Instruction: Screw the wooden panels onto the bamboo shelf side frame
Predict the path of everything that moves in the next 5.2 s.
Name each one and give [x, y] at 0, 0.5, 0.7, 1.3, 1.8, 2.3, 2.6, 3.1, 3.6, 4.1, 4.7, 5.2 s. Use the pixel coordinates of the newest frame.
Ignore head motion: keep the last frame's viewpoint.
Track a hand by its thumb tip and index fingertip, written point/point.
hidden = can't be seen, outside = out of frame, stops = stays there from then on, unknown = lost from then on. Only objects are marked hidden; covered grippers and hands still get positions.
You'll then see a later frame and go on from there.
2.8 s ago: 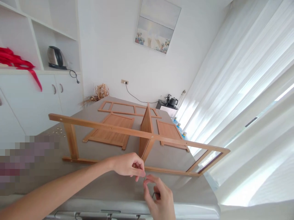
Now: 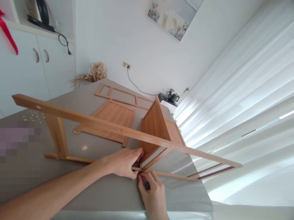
small metal hex key: [147, 184] [146, 186] [147, 186] hidden hidden hidden hidden [148, 187] [154, 188] [157, 181] [141, 180] [141, 177]
left hand: [136, 173]/[139, 161] [137, 174]/[139, 162] [137, 172]/[138, 164] [140, 172]/[140, 171] stops
right hand: [142, 177]/[140, 179] [144, 178]/[141, 180] [144, 179]/[141, 181] [143, 178]/[141, 181] [143, 178]/[140, 182] [144, 178]/[141, 182] [144, 176]/[140, 179] [142, 180]/[139, 176] [152, 191]/[149, 181] [157, 183]/[154, 188] [146, 184]/[143, 190] [146, 183]/[142, 186]

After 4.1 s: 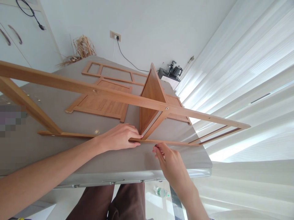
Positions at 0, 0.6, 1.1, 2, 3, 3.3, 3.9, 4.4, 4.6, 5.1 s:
small metal hex key: [157, 147] [142, 147] stops
right hand: [157, 148]/[154, 153] [146, 151]/[144, 155] [146, 150]/[143, 152] [144, 150]/[142, 151] [146, 151]/[141, 152] [149, 152]/[143, 152] [148, 151]/[141, 150] [149, 151]/[142, 150] [149, 151]/[142, 150] [147, 150]/[142, 150]

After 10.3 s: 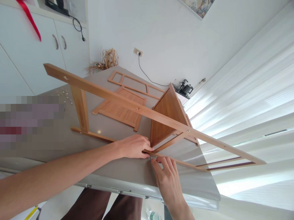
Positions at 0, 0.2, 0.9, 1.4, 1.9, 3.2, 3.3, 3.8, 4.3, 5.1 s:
small metal hex key: [150, 158] [150, 158] [150, 158] [150, 159] [150, 158] [157, 160] [160, 162] [158, 161] [151, 160] [149, 158]
right hand: [160, 165]/[152, 162] [159, 164]/[152, 162] [158, 165]/[151, 163] [156, 165]/[151, 163] [158, 165]/[151, 162] [161, 170]/[155, 165] [165, 172]/[157, 166] [160, 166]/[156, 162] [154, 164]/[151, 165] [151, 163]/[147, 163]

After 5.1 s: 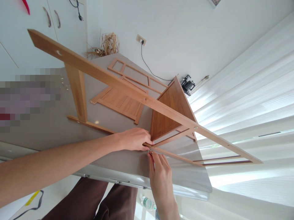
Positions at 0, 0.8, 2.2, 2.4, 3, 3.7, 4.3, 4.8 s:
right hand: [151, 156]/[147, 157] [152, 155]/[153, 154] [153, 157]/[150, 156] [153, 158]/[150, 156] [156, 159]/[151, 157] [157, 159]/[151, 156] [157, 158]/[150, 156] [154, 159]/[150, 158]

